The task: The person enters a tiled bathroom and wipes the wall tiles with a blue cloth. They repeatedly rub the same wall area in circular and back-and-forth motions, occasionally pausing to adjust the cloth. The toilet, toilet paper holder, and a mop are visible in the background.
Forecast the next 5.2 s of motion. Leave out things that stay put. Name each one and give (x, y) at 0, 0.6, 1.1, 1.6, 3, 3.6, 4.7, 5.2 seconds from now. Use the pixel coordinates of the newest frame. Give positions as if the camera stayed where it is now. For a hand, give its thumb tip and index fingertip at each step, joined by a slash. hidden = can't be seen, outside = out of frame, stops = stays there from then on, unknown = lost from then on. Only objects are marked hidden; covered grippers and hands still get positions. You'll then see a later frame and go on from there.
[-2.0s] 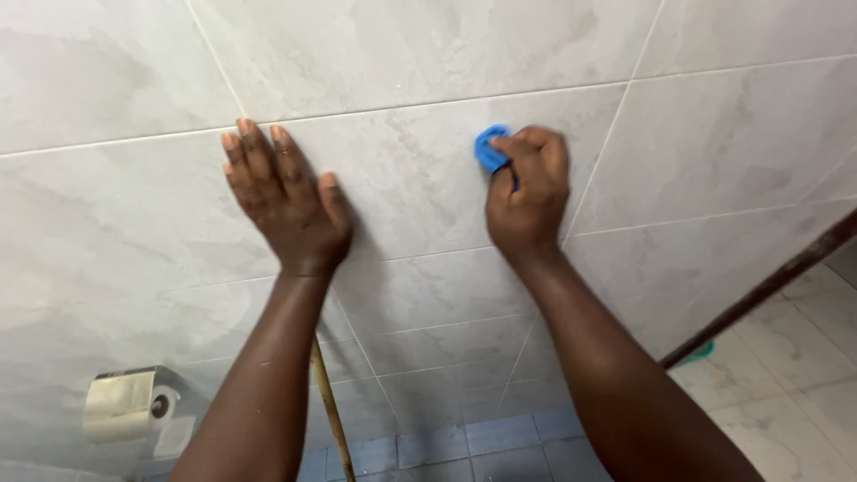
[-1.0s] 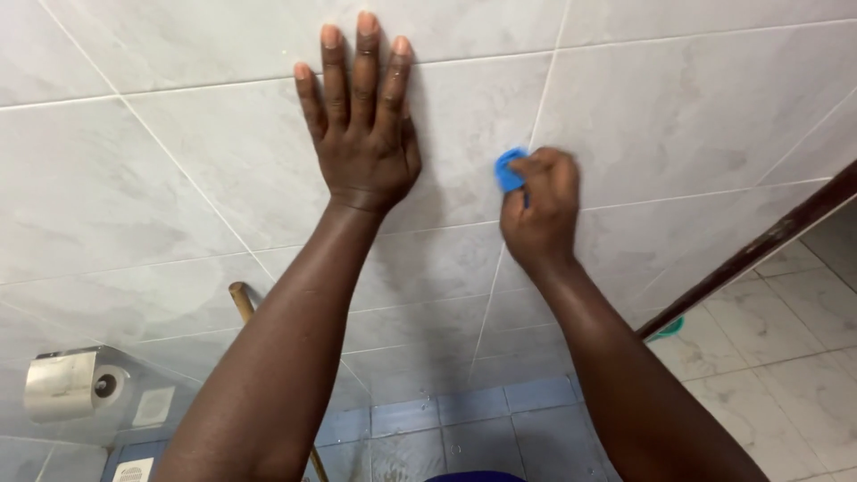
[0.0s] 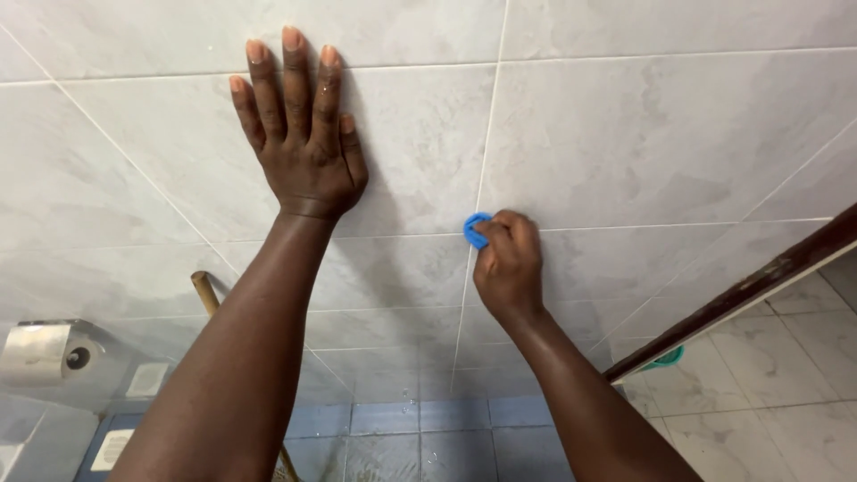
blue cloth: (477, 230) (495, 224) (506, 246) (523, 243) (527, 166) (455, 186) (496, 100) (438, 109)
left hand: (342, 106)/(333, 49) (354, 112)/(338, 55) (352, 112)/(332, 51) (339, 108)/(323, 49) (333, 126)/(318, 62) (341, 129)/(324, 60) (350, 130)/(335, 64) (345, 128)/(328, 66)
right hand: (495, 242)/(479, 228) (512, 241)/(496, 224) (519, 260)/(507, 242) (529, 258)/(526, 237) (529, 188)/(527, 161) (465, 203)/(452, 180) (500, 120)/(491, 87) (453, 136)/(434, 102)

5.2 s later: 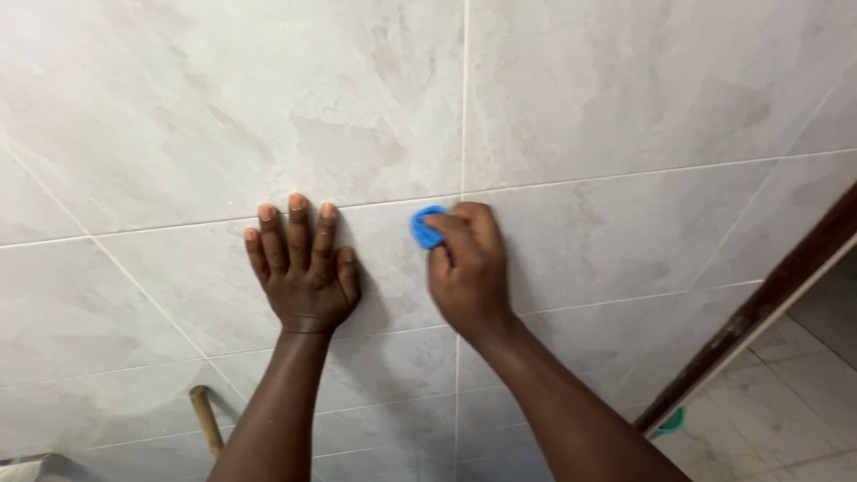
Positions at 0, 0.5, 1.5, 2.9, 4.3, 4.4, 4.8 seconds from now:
blue cloth: (427, 226) (404, 239) (280, 278) (191, 244) (175, 323) (191, 315) (186, 340)
left hand: (348, 246)/(332, 201) (347, 251)/(331, 207) (329, 301)/(268, 271) (233, 262)/(160, 234) (206, 338)/(154, 316) (219, 332)/(171, 303) (219, 354)/(167, 330)
right hand: (441, 244)/(424, 223) (426, 250)/(404, 235) (287, 284)/(282, 256) (338, 175)/(331, 117) (345, 182)/(342, 124) (340, 180)/(340, 124) (350, 177)/(350, 126)

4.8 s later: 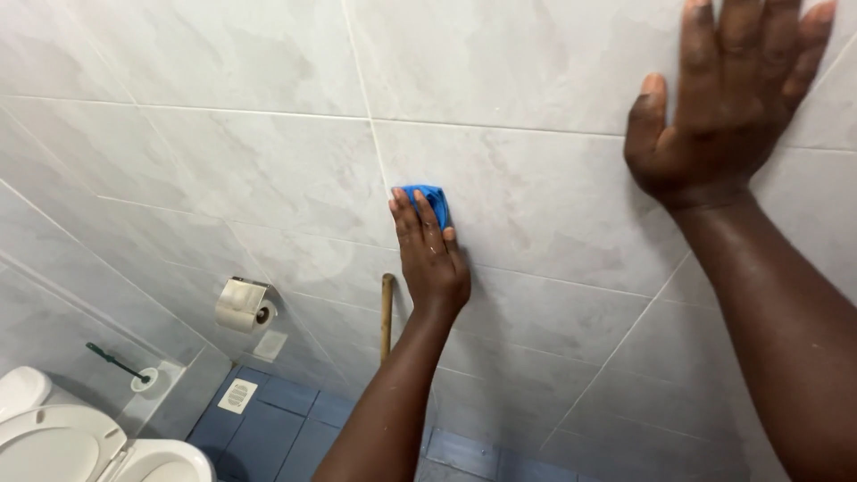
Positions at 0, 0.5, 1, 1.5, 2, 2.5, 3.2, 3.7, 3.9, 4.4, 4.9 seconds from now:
blue cloth: (427, 206) (409, 230) (418, 193) (426, 145) (467, 155) (513, 119) (393, 131) (389, 141) (393, 144) (373, 154) (311, 181)
wooden-handled string mop: (386, 328) (386, 328) (386, 328) (386, 328) (386, 328) (474, 375) (423, 344) (413, 350) (418, 348) (418, 332) (387, 329)
left hand: (447, 227)/(417, 193) (429, 247)/(395, 220) (441, 219)/(411, 181) (446, 174)/(410, 130) (476, 186)/(464, 137) (509, 146)/(517, 99) (396, 151)/(381, 105) (392, 159)/(378, 119) (398, 160)/(383, 122) (380, 171)/(361, 134) (321, 197)/(295, 159)
right hand: (651, 66)/outside (677, 64)/outside (662, 69)/outside (655, 67)/outside (716, 52)/outside (484, 309)/(489, 303) (408, 284)/(419, 296) (399, 284)/(406, 290) (405, 284)/(411, 285) (403, 277)/(414, 287) (372, 274)/(382, 283)

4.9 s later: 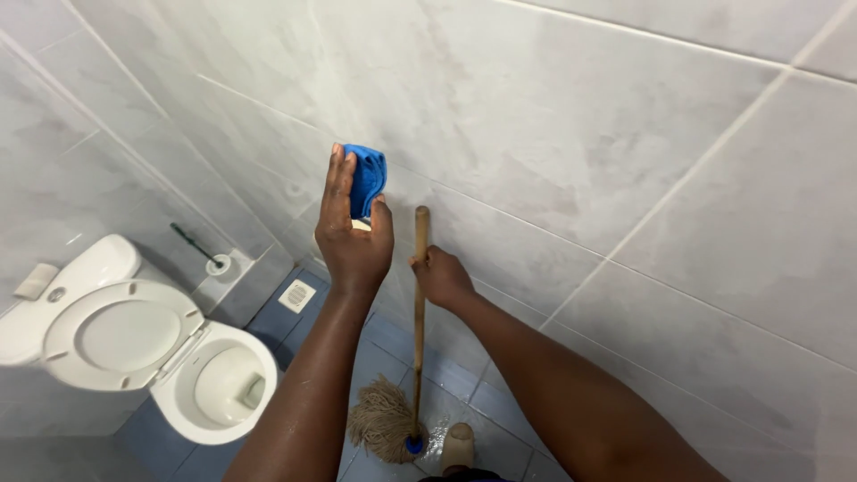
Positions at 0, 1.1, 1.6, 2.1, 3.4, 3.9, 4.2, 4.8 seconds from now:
blue cloth: (366, 178) (345, 185) (337, 196) (341, 186) (590, 240) (729, 251) outside (621, 224)
wooden-handled string mop: (418, 337) (409, 336) (405, 334) (386, 212) stops
left hand: (374, 195)/(352, 154) (357, 201)/(329, 161) (346, 215)/(320, 174) (353, 200)/(318, 159) (568, 231)/(561, 220) (601, 200)/(596, 186) (631, 167)/(625, 116) (626, 167)/(633, 107)
right hand: (415, 263)/(423, 271) (413, 276)/(416, 278) (406, 277)/(419, 264) (418, 285)/(435, 272) (601, 248)/(606, 250) (743, 239)/(751, 225) outside (624, 249)/(614, 217)

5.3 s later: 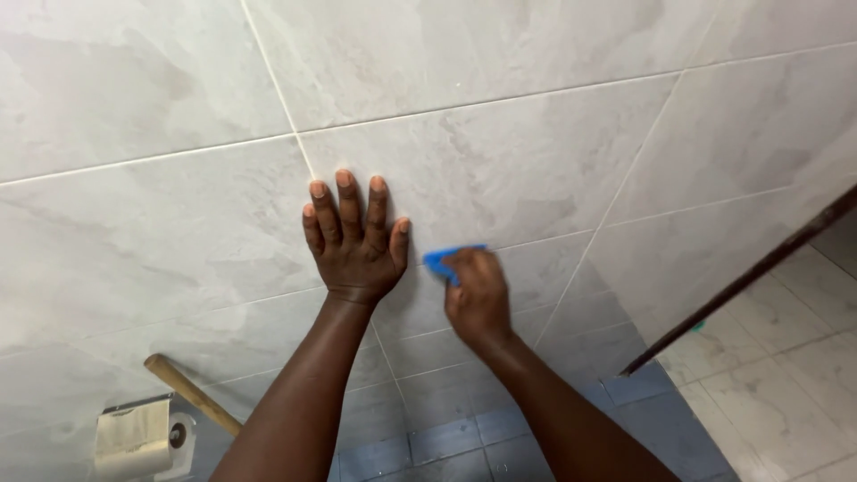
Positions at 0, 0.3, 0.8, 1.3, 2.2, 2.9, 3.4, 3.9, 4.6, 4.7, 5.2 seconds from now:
blue cloth: (446, 261) (464, 262) (502, 261) (527, 248) (544, 252) (590, 211) (569, 233) (574, 246) (644, 201) (632, 203) (671, 201)
left hand: (407, 217)/(381, 174) (406, 220)/(378, 178) (412, 220)/(383, 177) (487, 211)/(475, 167) (488, 210)/(476, 168) (489, 214)/(474, 172) (489, 213)/(473, 168) (485, 212)/(469, 168) (501, 208)/(467, 165) (517, 212)/(520, 167) (574, 185)/(591, 136)
right hand: (459, 279)/(439, 264) (468, 275)/(457, 268) (505, 268)/(495, 262) (530, 257)/(521, 249) (547, 255)/(543, 257) (589, 216)/(587, 214) (571, 237)/(567, 237) (578, 250)/(574, 250) (643, 209)/(645, 205) (634, 206)/(629, 205) (670, 211)/(667, 206)

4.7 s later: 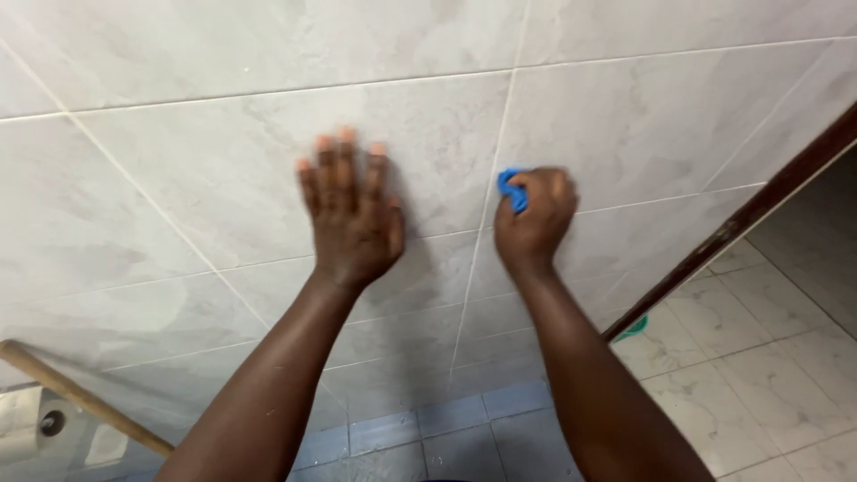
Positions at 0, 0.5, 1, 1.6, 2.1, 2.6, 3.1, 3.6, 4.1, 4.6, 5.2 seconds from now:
blue cloth: (512, 189) (546, 188) (537, 228) (584, 212) (573, 225) (543, 246) (600, 195) (584, 191) (613, 193) (599, 229) (605, 227)
left hand: (393, 192)/(380, 145) (444, 167)/(441, 115) (451, 161)/(446, 109) (460, 158)/(447, 106) (467, 158)/(456, 107) (476, 159)/(472, 108) (481, 154)/(466, 104) (518, 128)/(518, 77) (516, 131)/(511, 80) stops
right hand: (515, 192)/(507, 190) (547, 197)/(541, 192) (542, 237)/(540, 231) (588, 221)/(586, 208) (576, 229)/(571, 223) (548, 254)/(544, 250) (602, 197)/(591, 198) (588, 199)/(585, 184) (615, 203)/(611, 188) (603, 242)/(596, 230) (608, 237)/(601, 225)

